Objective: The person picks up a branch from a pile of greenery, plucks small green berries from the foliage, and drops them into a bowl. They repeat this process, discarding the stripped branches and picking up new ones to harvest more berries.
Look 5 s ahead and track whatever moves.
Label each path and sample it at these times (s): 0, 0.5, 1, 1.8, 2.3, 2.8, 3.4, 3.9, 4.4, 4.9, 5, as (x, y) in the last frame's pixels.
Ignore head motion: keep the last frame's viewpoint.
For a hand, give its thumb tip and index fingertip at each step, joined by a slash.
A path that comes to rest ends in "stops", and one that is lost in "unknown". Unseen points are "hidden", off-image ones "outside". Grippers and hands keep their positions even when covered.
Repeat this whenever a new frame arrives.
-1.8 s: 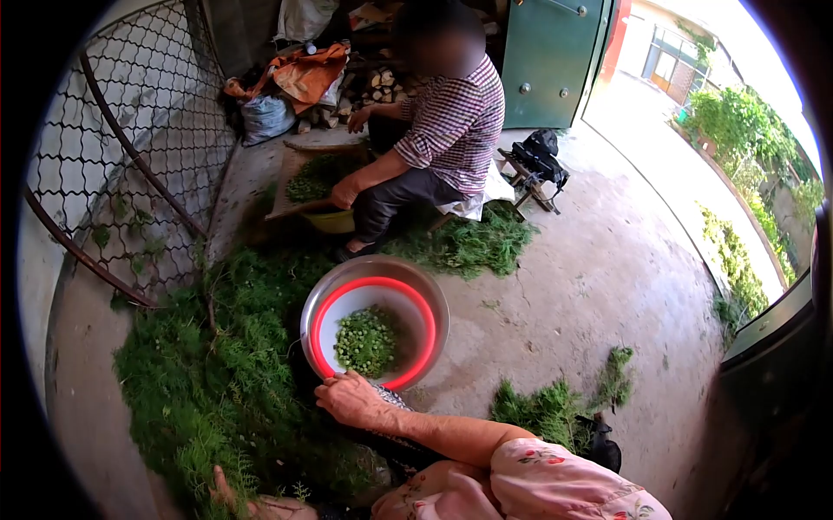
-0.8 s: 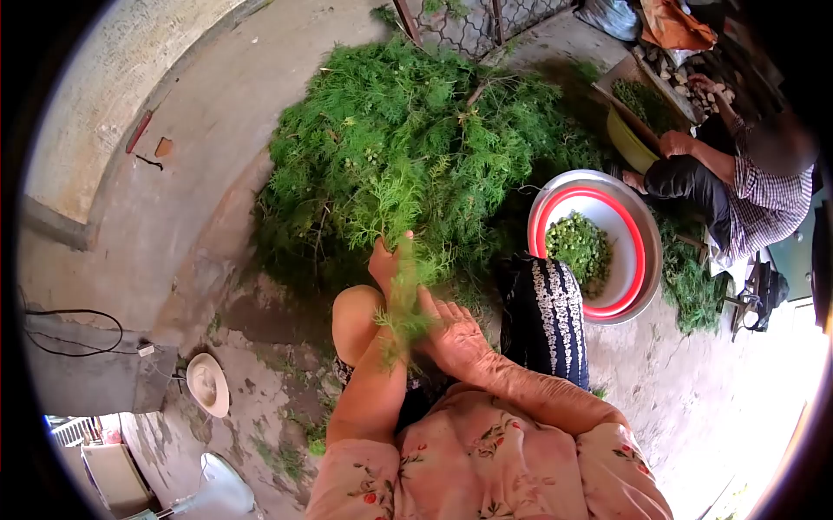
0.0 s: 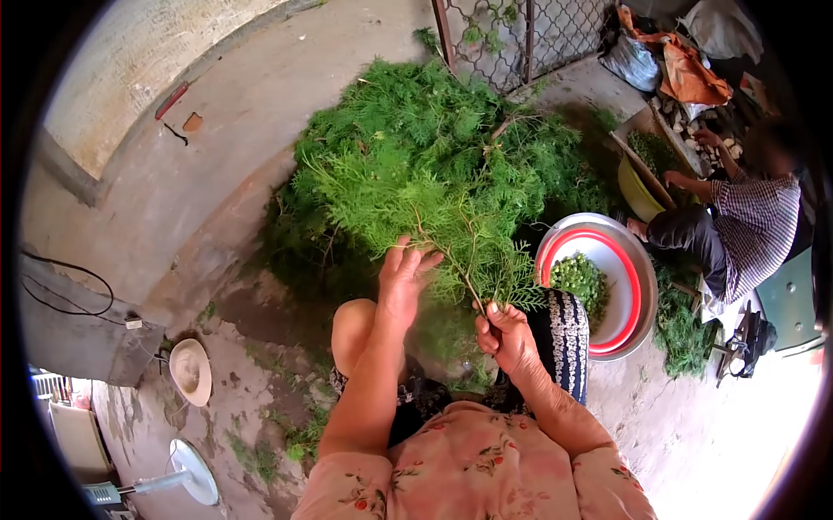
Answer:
flat green cypress branch: (427, 227) (426, 261) (575, 219) (701, 495) outside outside outside hidden hidden hidden hidden
left hand: (413, 250)/(416, 238) (366, 248)/(368, 243) (384, 246)/(387, 244) (412, 252)/(411, 250) (419, 253)/(419, 252) (397, 256)/(397, 255) (402, 265)/(402, 263) (384, 250)/(385, 249) (335, 199)/(338, 201) (297, 203)/(301, 203) (293, 204)/(297, 203)
right hand: (491, 305)/(481, 308) (500, 309)/(499, 318) (563, 285)/(554, 290) (680, 472)/(669, 481) (643, 313)/(639, 306) (546, 269)/(546, 261) (526, 265)/(524, 258) (502, 276)/(502, 267) (489, 289)/(487, 277) (439, 242)/(441, 241) (423, 240)/(424, 242)

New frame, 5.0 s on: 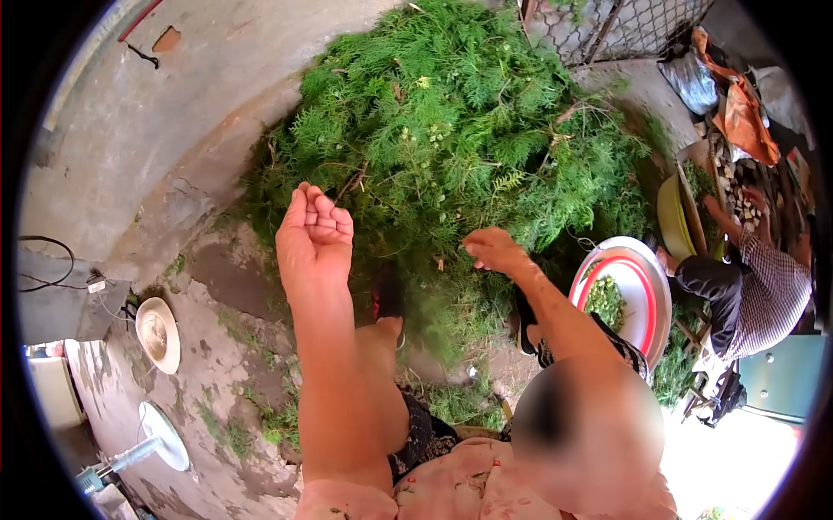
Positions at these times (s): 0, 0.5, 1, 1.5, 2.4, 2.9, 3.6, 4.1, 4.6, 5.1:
forked green cypress branch: (423, 151) (423, 151) (422, 145) (435, 138) (512, 158) (527, 166) (528, 166) (543, 168) (532, 164) (560, 179)
left hand: (296, 189)/(303, 189) (292, 188)/(300, 181) (309, 183)/(317, 176) (410, 174)/(395, 166) (539, 216)/(528, 188) (553, 221)/(541, 199) (544, 214)/(531, 193) (560, 219)/(550, 199) (537, 191)/(533, 193) (545, 197)/(542, 205)
right hand: (469, 248)/(467, 247) (419, 209)/(430, 200) (421, 196)/(416, 200) (427, 230)/(426, 248) (558, 214)/(595, 163) (573, 213)/(586, 198) (636, 190)/(637, 187) (582, 211)/(586, 198) (660, 193)/(646, 200) (581, 214)/(575, 215)

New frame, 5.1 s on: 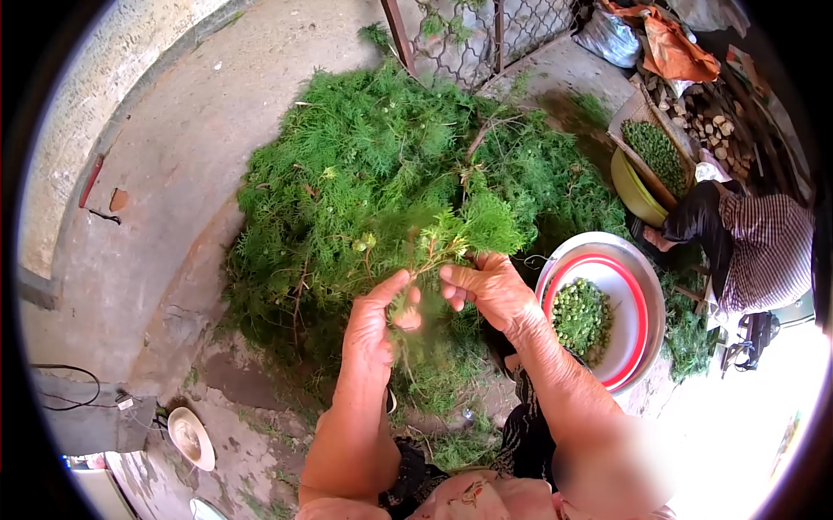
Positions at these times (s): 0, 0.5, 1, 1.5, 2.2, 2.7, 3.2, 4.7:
forked green cypress branch: (414, 244) (388, 247) (343, 237) (405, 246) (365, 253) (401, 265) (402, 271) (410, 260)
handful of small green berries: hidden hidden hidden hidden (526, 246) (491, 261) (449, 280) hidden
left hand: (399, 270)/(405, 276) (401, 270)/(381, 259) (356, 258)/(345, 261) (391, 272)/(388, 287) (387, 283)/(386, 291) (402, 295)/(401, 301) (410, 295)/(405, 298) (389, 267)/(374, 262)
right hand: (444, 269)/(445, 270) (417, 295)/(419, 312) (410, 351)/(412, 363) (445, 262)/(440, 264) (530, 218)/(517, 220) (458, 269)/(444, 258) (426, 292)/(426, 281) (623, 282)/(622, 281)

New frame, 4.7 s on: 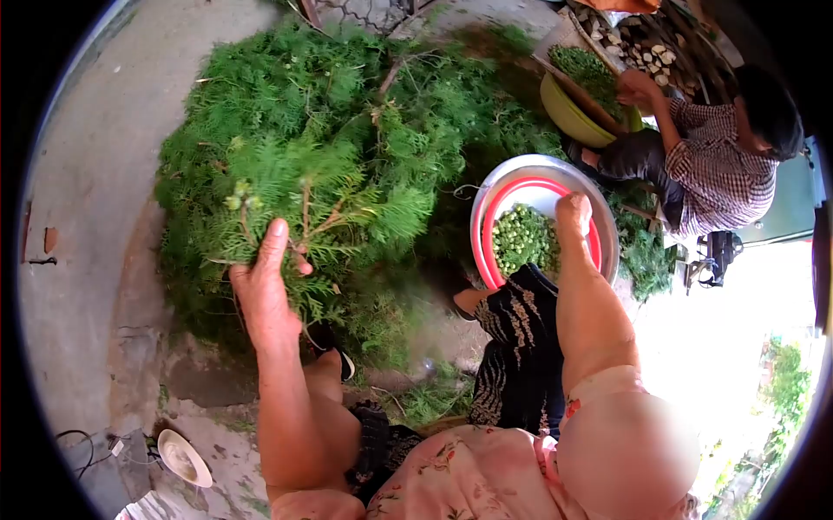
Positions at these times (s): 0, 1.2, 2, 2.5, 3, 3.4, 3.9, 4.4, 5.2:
forked green cypress branch: (306, 208) (350, 233) (334, 225) (369, 221) (363, 220) (299, 218) (330, 212) (322, 204) (383, 285)
left hand: (281, 221)/(270, 220) (336, 237)/(332, 226) (302, 234)/(305, 238) (342, 233)/(342, 228) (341, 225)/(333, 236) (278, 224)/(273, 232) (320, 232)/(309, 226) (303, 218)/(303, 215) (395, 278)/(373, 261)
right hand: (565, 201)/(565, 201) (368, 241)/(361, 225) (445, 159)/(442, 152) (371, 262)/(362, 227) (377, 256)/(363, 233) (391, 201)/(383, 193) (387, 190)/(388, 204) (549, 193)/(553, 196) (381, 276)/(364, 223)

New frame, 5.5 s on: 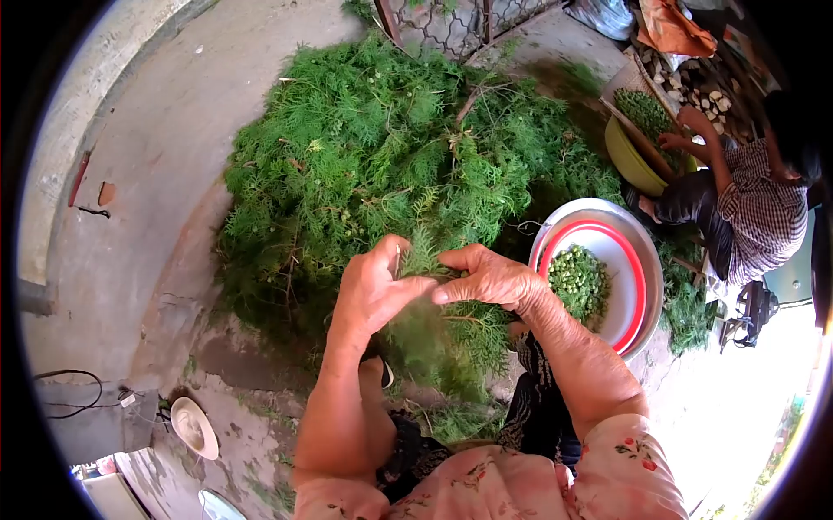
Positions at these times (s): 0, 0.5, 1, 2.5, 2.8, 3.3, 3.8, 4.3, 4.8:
forked green cypress branch: (445, 296) (410, 257) (367, 264) (358, 274) (356, 277) (362, 282) (373, 292) (349, 283) (377, 284)
left hand: (430, 283)/(405, 256) (357, 230)/(368, 253) (335, 223)/(356, 223) (347, 235)/(348, 247) (343, 233)/(355, 250) (326, 223)/(312, 237) (334, 229)/(332, 239) (294, 222)/(297, 237) (345, 221)/(328, 234)
right hand: (434, 293)/(426, 277) (438, 231)/(435, 224) (401, 282)/(406, 233) (396, 303)/(393, 285) (402, 302)/(402, 292) (449, 232)/(436, 231) (403, 292)/(408, 308) (442, 260)/(432, 261) (409, 289)/(432, 302)

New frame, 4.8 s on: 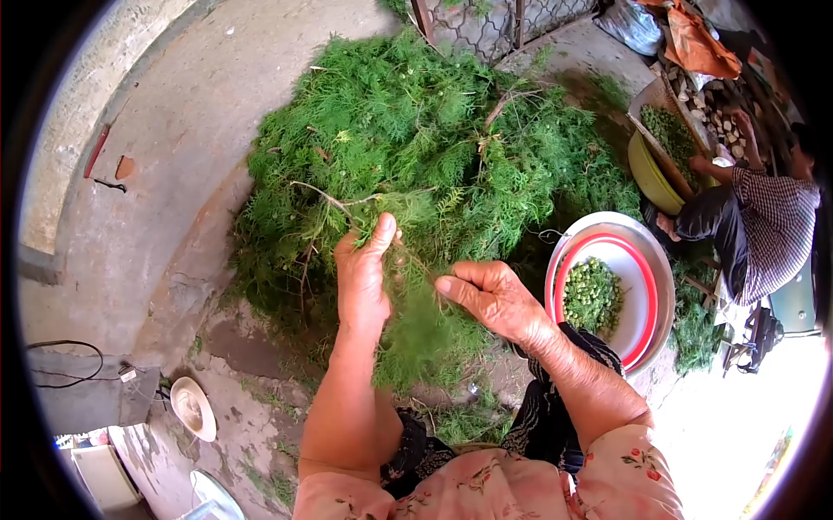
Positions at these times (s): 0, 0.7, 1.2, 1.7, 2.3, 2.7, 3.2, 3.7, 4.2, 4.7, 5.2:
forked green cypress branch: (406, 279) (396, 275) (412, 276) (407, 274) (380, 274) (385, 281) (380, 297) (443, 355) (510, 413) (594, 375) hidden
left hand: (378, 213)/(357, 225) (352, 217)/(348, 232) (388, 220)/(376, 232) (388, 219)/(366, 228) (344, 215)/(346, 230) (325, 213)/(330, 224) (314, 222)/(338, 245) (418, 308)/(424, 306) (488, 406)/(489, 388) (404, 392)/(407, 383) (375, 390)/(380, 382)
right hand: (440, 287)/(460, 302) (438, 281)/(443, 265) (448, 259)/(436, 263) (424, 302)/(422, 316) (409, 412)/(419, 412) (477, 271)/(467, 277) (613, 259)/(611, 254) (640, 305)/(637, 297) (541, 393)/(533, 386) (692, 365)/(690, 348) (659, 423)/(662, 417)

